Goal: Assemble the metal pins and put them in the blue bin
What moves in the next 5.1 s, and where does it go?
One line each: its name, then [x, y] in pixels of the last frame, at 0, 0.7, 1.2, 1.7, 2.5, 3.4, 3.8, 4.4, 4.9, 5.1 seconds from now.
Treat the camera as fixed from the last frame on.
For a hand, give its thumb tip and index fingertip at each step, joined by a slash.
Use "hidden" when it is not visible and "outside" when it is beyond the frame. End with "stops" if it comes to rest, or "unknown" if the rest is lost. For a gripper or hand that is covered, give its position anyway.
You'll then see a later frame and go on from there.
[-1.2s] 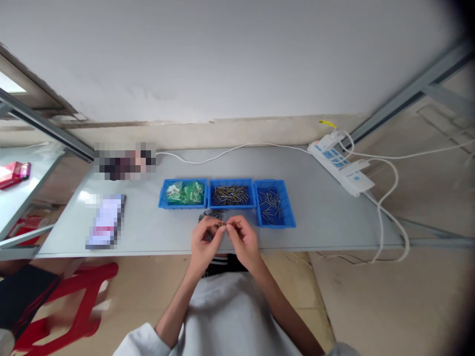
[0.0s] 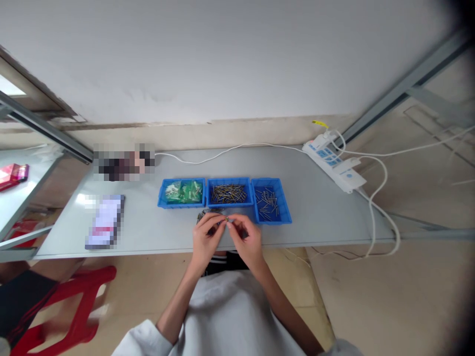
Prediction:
thin metal pin: hidden hidden hidden [222, 223] [223, 219] [228, 223] [271, 199] hidden hidden hidden
left hand: [225, 221]/[228, 220] [197, 216]/[202, 214] [201, 215]/[206, 215] [202, 214]/[208, 214] [221, 219]/[224, 220] [226, 223]/[232, 220] [205, 218]/[212, 217] [200, 215]/[207, 218] [206, 215]/[213, 217] [205, 214]/[212, 217]
right hand: [230, 223]/[229, 220] [222, 214]/[220, 214] [220, 224]/[223, 223] [224, 225]/[225, 225] [226, 222]/[225, 224] [229, 223]/[226, 222] [272, 203]/[273, 201] [220, 227]/[220, 224] [224, 226]/[222, 226] [223, 226]/[218, 220]

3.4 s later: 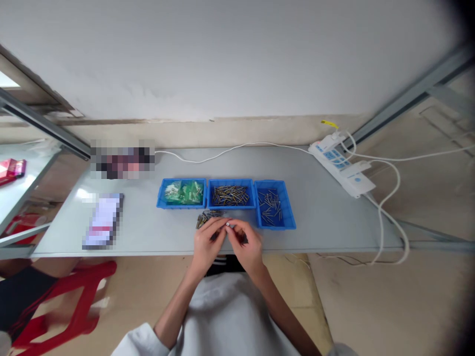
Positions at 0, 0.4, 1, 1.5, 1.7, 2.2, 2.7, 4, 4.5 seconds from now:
thin metal pin: [229, 226] [275, 203] hidden hidden hidden hidden hidden hidden hidden
left hand: [226, 226]/[233, 223] [205, 221]/[212, 220] [199, 218]/[208, 221] [206, 218]/[213, 220] [206, 218]/[212, 220] [204, 216]/[211, 220] [207, 218]/[213, 218] [226, 228]/[230, 225] [193, 221]/[198, 219]
right hand: [230, 227]/[227, 226] [276, 208]/[277, 206] [220, 229]/[220, 227] [224, 229]/[222, 229] [224, 228]/[219, 223] [223, 229]/[219, 231] [225, 224]/[224, 227] [230, 229]/[228, 228] [244, 226]/[240, 221]

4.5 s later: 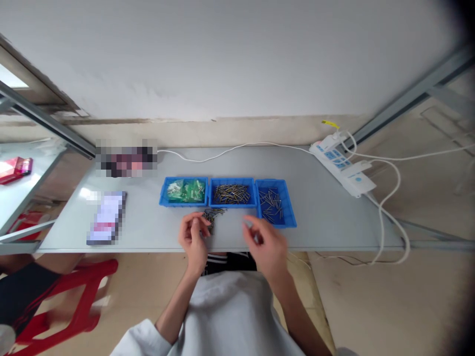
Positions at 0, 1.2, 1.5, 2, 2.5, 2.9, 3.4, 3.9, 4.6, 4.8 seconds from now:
left hand: [195, 218]/[200, 217] [206, 217]/[212, 217] [212, 219]/[218, 217] [228, 226]/[234, 224] [228, 224]/[233, 222] [227, 224]/[231, 217] [200, 218]/[206, 217] [203, 217]/[209, 218] [225, 222]/[228, 221] [223, 221]/[226, 221]
right hand: [245, 224]/[241, 219] [223, 227]/[224, 226] [229, 224]/[229, 228] [235, 224]/[232, 223] [234, 224]/[231, 220] [238, 223]/[235, 222] [235, 222]/[230, 217] [224, 219]/[220, 221] [229, 223]/[227, 223] [230, 222]/[227, 220]

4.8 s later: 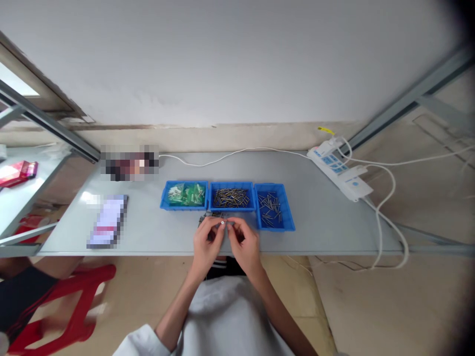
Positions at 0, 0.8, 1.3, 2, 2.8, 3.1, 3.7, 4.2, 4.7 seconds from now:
thin metal pin: [228, 222] [229, 226] [256, 214] hidden hidden hidden hidden hidden hidden
thin metal pin: hidden hidden hidden hidden [229, 225] [229, 225] [230, 225] [262, 213] hidden
left hand: [222, 224]/[226, 224] [226, 226]/[228, 224] [220, 224]/[222, 220] [206, 220]/[211, 220] [226, 226]/[230, 224] [226, 227]/[230, 225] [224, 227]/[229, 224] [217, 224]/[221, 220] [206, 221]/[212, 222]
right hand: [230, 226]/[227, 224] [233, 226]/[230, 223] [256, 216]/[255, 214] [223, 224]/[216, 218] [233, 226]/[231, 227] [228, 228]/[228, 223] [232, 227]/[229, 225] [263, 215]/[263, 214] [224, 225]/[220, 224]

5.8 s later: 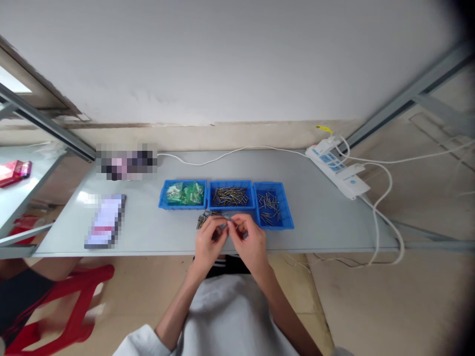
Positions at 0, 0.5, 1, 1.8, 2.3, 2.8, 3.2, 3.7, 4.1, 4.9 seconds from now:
thin metal pin: [229, 222] [229, 225] [228, 225] [265, 207] hidden hidden hidden hidden hidden hidden
left hand: [226, 226]/[229, 225] [225, 227]/[228, 224] [225, 227]/[228, 225] [210, 221]/[215, 219] [206, 220]/[211, 219] [227, 228]/[232, 226] [225, 227]/[228, 225] [224, 226]/[225, 225] [225, 228]/[226, 227] [204, 220]/[207, 221]
right hand: [231, 223]/[231, 222] [232, 226]/[228, 221] [231, 227]/[228, 222] [266, 212]/[265, 209] [226, 222]/[224, 223] [234, 225]/[232, 229] [231, 227]/[228, 223] [230, 227]/[226, 223] [232, 227]/[228, 227] [239, 222]/[233, 221]

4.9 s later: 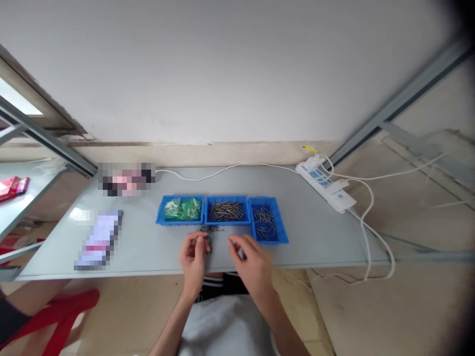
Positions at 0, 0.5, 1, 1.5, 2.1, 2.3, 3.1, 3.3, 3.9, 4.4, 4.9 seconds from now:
thin metal pin: hidden [225, 237] [223, 239] [225, 242] [225, 242] [251, 233] hidden hidden hidden hidden hidden
left hand: [201, 236]/[205, 237] [219, 239]/[222, 237] [222, 244]/[229, 241] [222, 241]/[229, 237] [222, 242]/[229, 235] [214, 239]/[218, 232] [200, 235]/[205, 234] [202, 234]/[207, 233] [219, 239]/[221, 239] [220, 240]/[222, 241] [217, 238]/[221, 237]
right hand: [236, 238]/[230, 236] [229, 239]/[226, 241] [227, 241]/[224, 243] [228, 241]/[223, 239] [229, 242]/[224, 243] [253, 233]/[250, 230] [218, 236]/[215, 237] [219, 236]/[217, 239] [224, 238]/[223, 239] [225, 241]/[223, 240] [229, 239]/[225, 237]

